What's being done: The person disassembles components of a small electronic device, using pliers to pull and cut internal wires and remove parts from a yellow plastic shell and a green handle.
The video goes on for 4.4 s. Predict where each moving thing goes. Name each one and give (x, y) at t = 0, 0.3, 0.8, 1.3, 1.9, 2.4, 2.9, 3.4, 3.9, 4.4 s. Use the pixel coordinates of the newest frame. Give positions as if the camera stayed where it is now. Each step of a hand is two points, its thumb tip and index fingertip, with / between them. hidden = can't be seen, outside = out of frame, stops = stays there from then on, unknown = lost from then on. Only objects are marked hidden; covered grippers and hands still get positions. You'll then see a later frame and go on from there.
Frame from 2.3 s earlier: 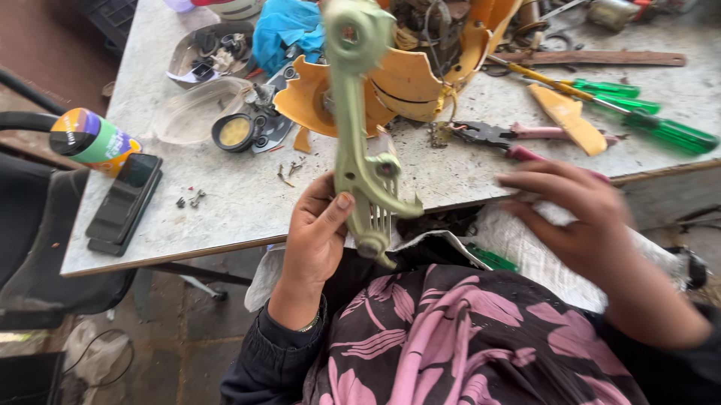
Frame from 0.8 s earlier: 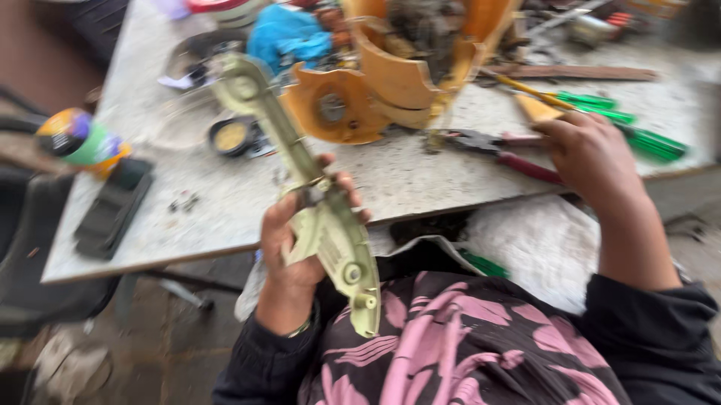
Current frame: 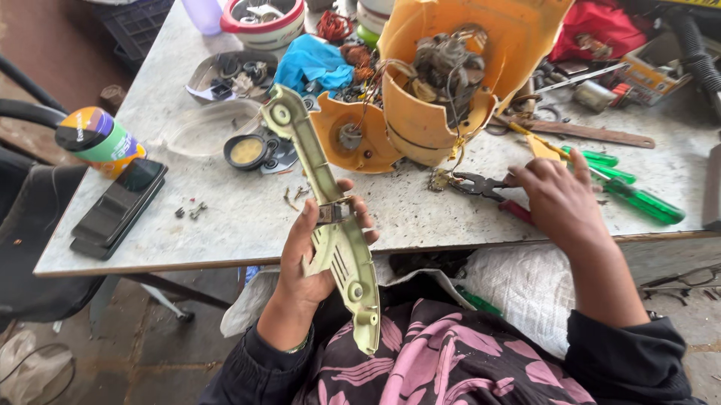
pale green plastic handle: (328, 208) (327, 208) (325, 207) (325, 209) (335, 209) (342, 208) (368, 209) (356, 215) (364, 229) (369, 222)
pliers with red and pink handles: (493, 189) (508, 203) (522, 176) (615, 179) (408, 288) (445, 278) (429, 290) (431, 288) (435, 287) (439, 286)
yellow plastic shard: (544, 150) (544, 150) (592, 110) (571, 148) stops
left hand: (306, 202)/(348, 184) (303, 203)/(345, 185) (304, 205)/(340, 182) (308, 206)/(340, 185) (345, 227)/(353, 191) (361, 225)/(362, 191) (387, 254)/(388, 202) (387, 267)/(375, 210) (410, 275)/(384, 222) (403, 265)/(386, 218)
right hand: (520, 190)/(515, 170) (529, 200)/(524, 188) (541, 158)/(545, 149) (567, 159)/(583, 141) (406, 307)/(396, 279) (421, 310)/(421, 259) (418, 316)/(416, 262) (460, 354)/(419, 262) (432, 332)/(422, 268) (439, 335)/(423, 299)

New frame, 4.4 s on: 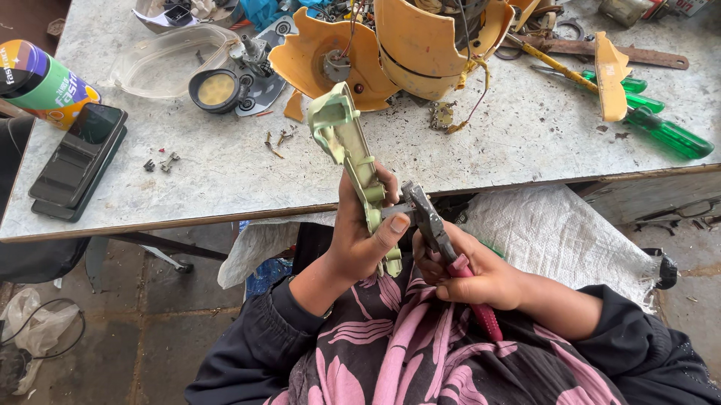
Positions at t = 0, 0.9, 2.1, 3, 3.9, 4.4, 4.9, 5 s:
pale green plastic handle: (362, 174) (371, 171) (350, 175) (347, 182) (346, 185) (358, 180) (371, 175) (374, 175)
pliers with red and pink handles: (440, 240) (444, 227) (435, 240) (432, 252) (429, 257) (441, 237) (445, 234) (447, 232)
left hand: (403, 223)/(381, 169) (390, 201)/(392, 166) (389, 216)/(377, 167) (391, 220)/(369, 167) (405, 231)/(379, 177) (412, 223)/(380, 172) (405, 213)/(393, 167) (402, 212)/(393, 167)
right hand: (441, 294)/(424, 257) (456, 273)/(426, 257) (434, 274)/(421, 205) (437, 281)/(420, 210) (438, 313)/(417, 221) (426, 264)/(418, 239) (444, 275)/(413, 251) (447, 277)/(414, 251)

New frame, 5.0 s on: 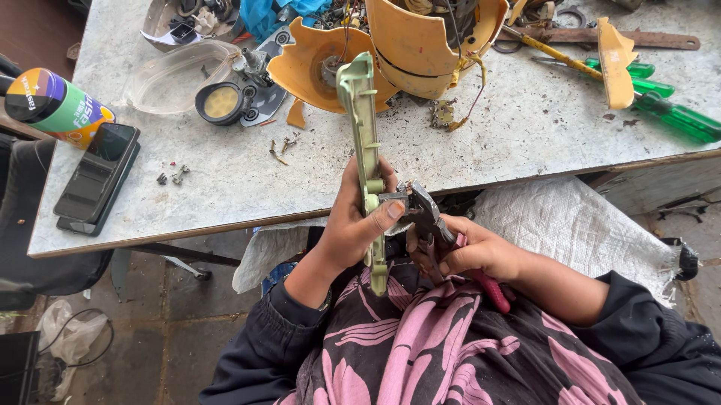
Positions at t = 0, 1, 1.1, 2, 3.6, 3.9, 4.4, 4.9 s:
pale green plastic handle: (368, 174) (347, 174) (324, 168) (268, 128) (240, 156) (243, 153) (232, 114) (322, 156)
pliers with red and pink handles: (440, 228) (464, 217) (471, 194) (442, 134) (506, 115) stops
small metal switch component: (407, 188) hidden hidden (395, 138) (395, 138) (395, 138) (397, 142) (399, 146)
left hand: (397, 209)/(387, 165) (325, 193)/(367, 174) (314, 186)/(345, 148) (306, 149)/(266, 125) (266, 155)/(240, 131) (278, 159)/(249, 129) (240, 117)/(243, 92) (289, 135)/(236, 108)
right hand: (447, 272)/(414, 248) (462, 258)/(429, 230) (460, 237)/(435, 205) (460, 141)/(459, 116) unknown

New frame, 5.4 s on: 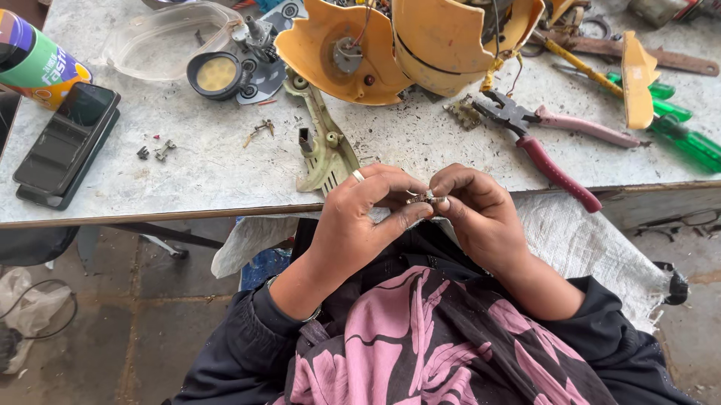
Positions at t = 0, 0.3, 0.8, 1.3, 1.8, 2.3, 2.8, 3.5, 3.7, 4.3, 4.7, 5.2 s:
small metal switch component: (426, 198) (426, 204) (415, 203) (395, 197) (386, 192) (378, 182) (378, 181) (372, 185) (380, 190) (450, 246) (490, 278) (488, 277)
tiny dark switch fragment: hidden hidden (472, 193) (605, 169) (590, 207) hidden hidden hidden hidden hidden hidden hidden
left hand: (425, 213)/(422, 189) (428, 215)/(424, 193) (423, 216)/(418, 191) (407, 210)/(401, 183) (402, 203)/(395, 176) (393, 196)/(386, 169) (392, 195)/(384, 171) (387, 198)/(378, 177) (393, 203)/(386, 179) (462, 257)/(468, 238) (491, 288)/(491, 274) (491, 289)/(488, 275)
right hand: (441, 204)/(440, 195) (443, 210)/(439, 199) (491, 190)/(481, 184) (627, 176)/(611, 165) (608, 203)/(611, 197) (591, 187)/(592, 183) (592, 190)/(594, 187) (598, 192)/(604, 195) (592, 204)/(596, 200) (530, 274)/(528, 258) (499, 289)/(503, 275) (505, 285)/(502, 277)

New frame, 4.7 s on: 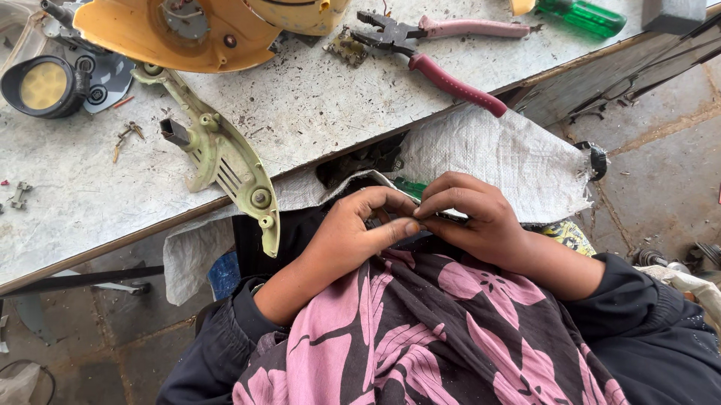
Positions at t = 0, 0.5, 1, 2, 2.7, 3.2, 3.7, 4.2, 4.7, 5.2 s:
small metal switch component: (418, 216) (416, 216) hidden hidden hidden hidden hidden hidden (391, 186) (388, 201)
left hand: (414, 228)/(415, 213) (413, 229)/(409, 216) (404, 218)/(401, 209) (409, 223)/(408, 212) (399, 221)/(398, 213) (384, 220)/(382, 215) (381, 217)/(381, 212) (369, 212)/(372, 200) (379, 209)/(385, 170) (398, 216)/(403, 159)
right hand: (424, 226)/(421, 212) (429, 220)/(423, 213) (478, 136)/(480, 130) (490, 104)/(488, 84) (453, 87)/(450, 76) (428, 66)/(422, 51) (429, 75)/(421, 59) (448, 98)/(439, 78) (414, 204)/(400, 177) (411, 215)/(402, 195)

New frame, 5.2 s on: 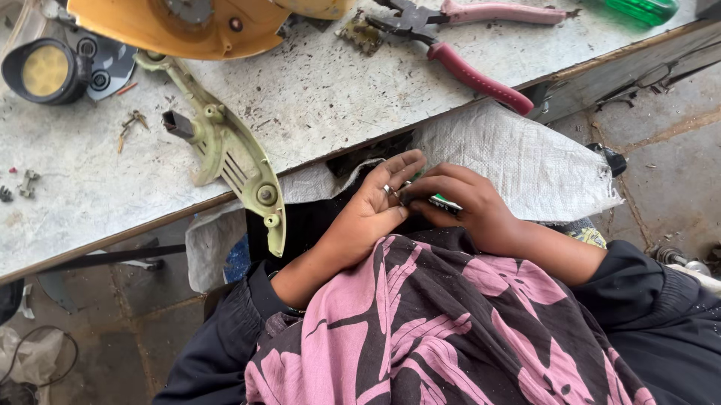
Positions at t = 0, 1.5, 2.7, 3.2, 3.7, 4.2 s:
small metal switch component: (395, 196) (431, 196) hidden hidden hidden hidden
left hand: (405, 211)/(414, 153) (426, 217)/(427, 203) (424, 228)/(432, 199) stops
right hand: (418, 212)/(409, 191) (450, 183)/(453, 177) (559, 109)/(558, 96) (546, 115)/(548, 103) (558, 112)/(560, 101) (559, 109)/(554, 98)

